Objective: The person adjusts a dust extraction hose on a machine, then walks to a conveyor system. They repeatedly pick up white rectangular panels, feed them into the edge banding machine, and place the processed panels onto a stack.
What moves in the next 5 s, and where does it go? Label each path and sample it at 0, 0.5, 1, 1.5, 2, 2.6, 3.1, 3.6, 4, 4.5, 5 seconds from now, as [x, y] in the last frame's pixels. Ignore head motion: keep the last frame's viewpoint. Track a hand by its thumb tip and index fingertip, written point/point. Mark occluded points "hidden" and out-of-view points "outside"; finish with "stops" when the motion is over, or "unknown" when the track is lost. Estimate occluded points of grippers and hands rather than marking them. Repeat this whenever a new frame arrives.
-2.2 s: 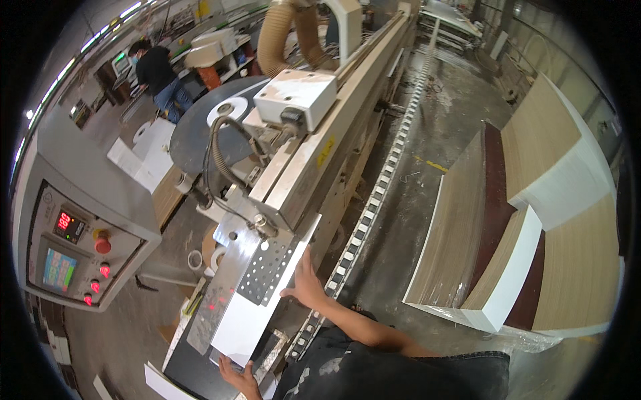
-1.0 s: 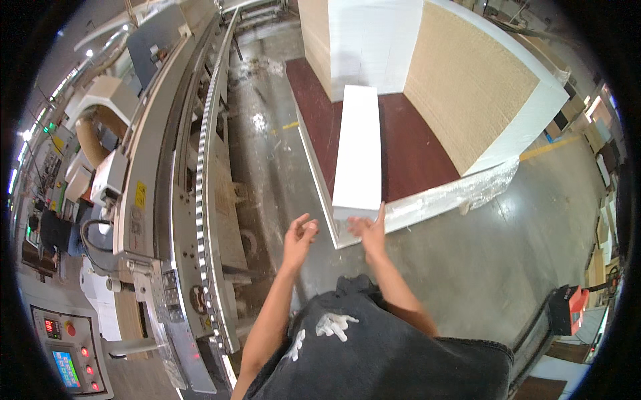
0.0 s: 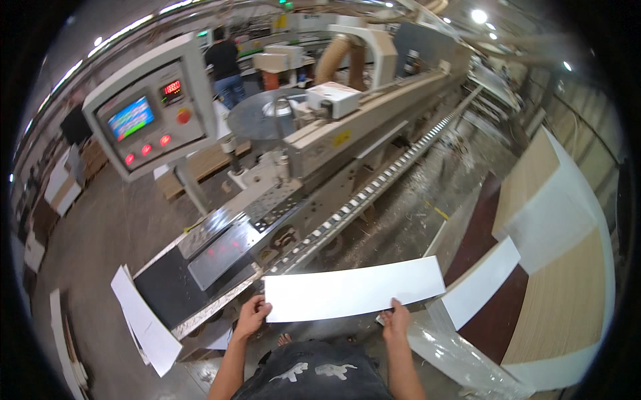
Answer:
white rectangular panel: [356, 292] [220, 282] [213, 256] [233, 232] [263, 215] [307, 195] [354, 159] hidden hidden hidden hidden
white rectangular panel: [485, 283] [485, 283] [485, 283] [485, 283] [485, 283] [485, 283] [485, 283] [482, 273] [437, 281] [276, 288] [216, 268]
left hand: [271, 307]/[269, 301] [177, 329]/[179, 327] [191, 320]/[173, 304] [197, 312]/[183, 300] [227, 281]/[207, 273] [276, 241]/[255, 231] [344, 273]/[344, 257] [431, 287]/[426, 290] [360, 288]/[356, 287] [209, 319]/[207, 313] [185, 316]/[177, 309]
right hand: [395, 299]/[392, 298] [254, 282]/[256, 285] [238, 272]/[266, 250] [250, 264]/[277, 238] [277, 229]/[303, 212] [342, 276]/[353, 271] [437, 317]/[459, 326] [409, 315]/[436, 311] [417, 317]/[419, 316] [325, 286]/[323, 287] [246, 270]/[273, 254]

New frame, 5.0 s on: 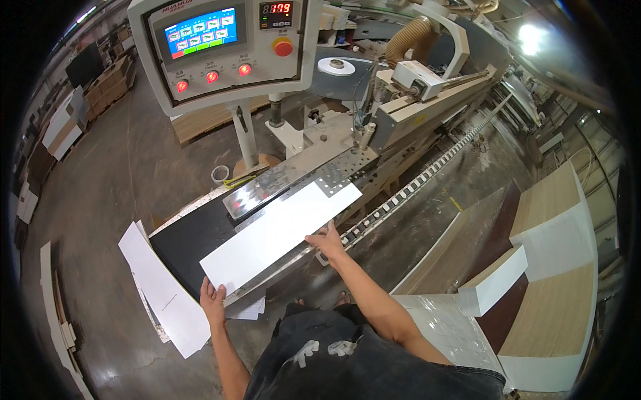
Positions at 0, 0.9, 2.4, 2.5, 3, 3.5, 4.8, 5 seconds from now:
white rectangular panel: [280, 235] [322, 193] hidden hidden hidden hidden hidden hidden
white rectangular panel: [504, 279] [504, 279] [504, 279] [504, 279] [499, 273] [424, 276] [278, 218] [293, 209]
left hand: [221, 286]/[208, 277] [250, 272]/[232, 256] [435, 270]/[434, 265] [455, 276]/[452, 273] [444, 281]/[439, 281] [334, 289]/[332, 280] [226, 294]/[209, 280] [234, 291]/[216, 276]
right hand: [305, 238]/[330, 221] [322, 217]/[352, 198] [464, 307]/[470, 317] [462, 304]/[468, 312] [451, 308]/[448, 303] [433, 286]/[427, 285] [292, 241]/[328, 215] [300, 235]/[334, 213]

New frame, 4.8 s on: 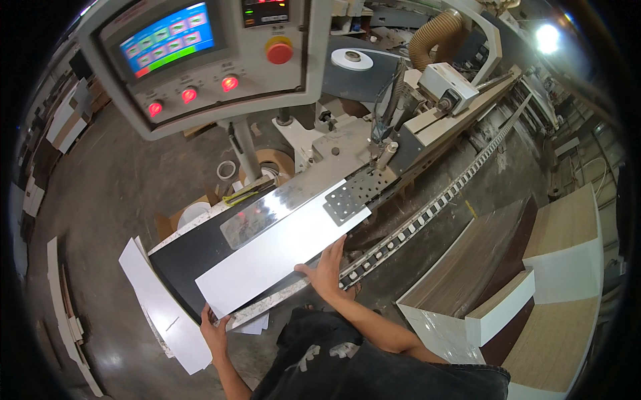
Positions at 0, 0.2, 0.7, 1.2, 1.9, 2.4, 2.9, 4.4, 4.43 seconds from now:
white rectangular panel: [280, 250] [296, 241] [337, 218] [389, 199] hidden hidden hidden hidden hidden
white rectangular panel: [510, 306] [510, 306] [510, 306] [510, 306] [510, 306] [503, 298] [435, 309] [296, 242] [300, 239]
left hand: [228, 318]/[210, 303] [236, 316]/[217, 301] [264, 287]/[244, 270] [327, 247]/[307, 231] [448, 301]/[448, 289] [462, 301]/[458, 297] [345, 298]/[349, 296] [243, 312]/[224, 296] [244, 311]/[227, 295]
right hand: [296, 267]/[337, 240] [305, 262]/[344, 237] [339, 228]/[367, 213] [420, 254]/[428, 250] [469, 340]/[471, 347] [450, 329]/[451, 319] [449, 323]/[444, 319] [335, 249]/[349, 229] [338, 247]/[350, 228]

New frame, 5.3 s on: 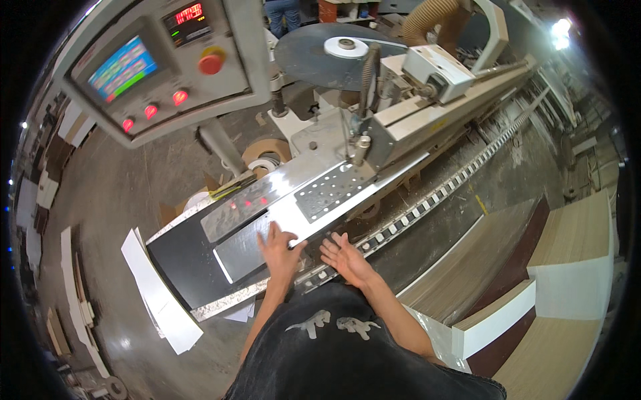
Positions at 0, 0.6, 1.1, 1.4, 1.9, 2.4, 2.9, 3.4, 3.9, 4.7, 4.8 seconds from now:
white rectangular panel: [351, 198] [409, 167] hidden hidden hidden hidden hidden hidden hidden hidden hidden
white rectangular panel: [504, 317] [504, 317] [504, 317] [502, 317] [465, 309] [329, 304] [243, 276] [251, 245] [276, 231] [336, 204] [344, 202]
left hand: [303, 246]/[293, 240] [328, 272]/[331, 267] [436, 312]/[436, 304] [456, 315]/[455, 304] [399, 303]/[397, 298] [228, 303]/[236, 306] [186, 310]/[183, 304] [210, 305]/[187, 283] [227, 299]/[211, 287] [297, 248]/[285, 239] [300, 248]/[288, 234]
right hand: [347, 232]/[335, 233] [388, 224]/[380, 218] [446, 349]/[449, 347] [449, 344]/[454, 344] [419, 343]/[421, 333] [376, 306]/[370, 302] [276, 277]/[293, 263] [276, 259]/[313, 233] [296, 250]/[334, 222] [329, 234]/[327, 232] [325, 234]/[314, 232]

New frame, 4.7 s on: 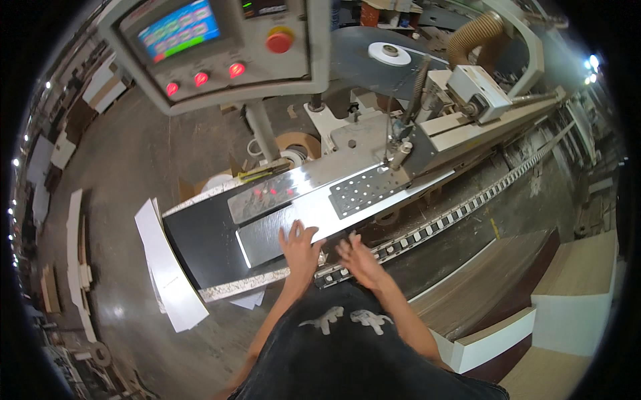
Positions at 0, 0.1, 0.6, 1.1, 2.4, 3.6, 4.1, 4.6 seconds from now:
white rectangular panel: [366, 205] [373, 204] [433, 185] hidden hidden hidden hidden hidden
white rectangular panel: [499, 340] [499, 340] [499, 340] [499, 340] [364, 312] [273, 236] [326, 217] [363, 209]
left hand: [323, 242]/[313, 231] [326, 242]/[316, 227] [345, 264]/[346, 253] [447, 333]/[450, 324] [263, 279]/[266, 274] [219, 285]/[208, 270] [254, 271]/[248, 261] [315, 244]/[306, 237]
right hand: [358, 232]/[353, 231] [355, 231]/[342, 228] [409, 229]/[399, 224] [447, 353]/[455, 355] [400, 324]/[395, 320] [310, 244]/[332, 234] [361, 221]/[375, 210] [399, 216]/[383, 213]

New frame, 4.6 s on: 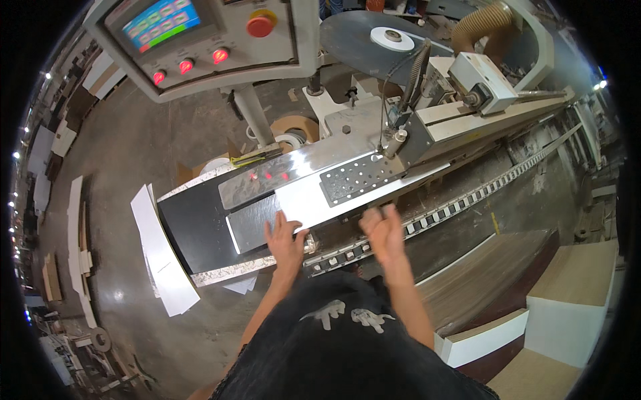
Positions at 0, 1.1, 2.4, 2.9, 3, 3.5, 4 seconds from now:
white rectangular panel: [489, 339] [489, 339] [375, 312] [258, 255] [254, 244] [260, 222] [286, 212]
left hand: [306, 231]/[297, 223] [405, 321]/[412, 316] [286, 286]/[286, 279] [185, 263]/[184, 258] [185, 255]/[183, 250] [208, 271]/[191, 243] [226, 265]/[216, 253]
right hand: [393, 207]/[378, 203] [426, 358]/[429, 356] [413, 330]/[408, 323] [305, 260]/[305, 263] [298, 249]/[299, 250] [298, 231]/[328, 215] [327, 226]/[347, 210]

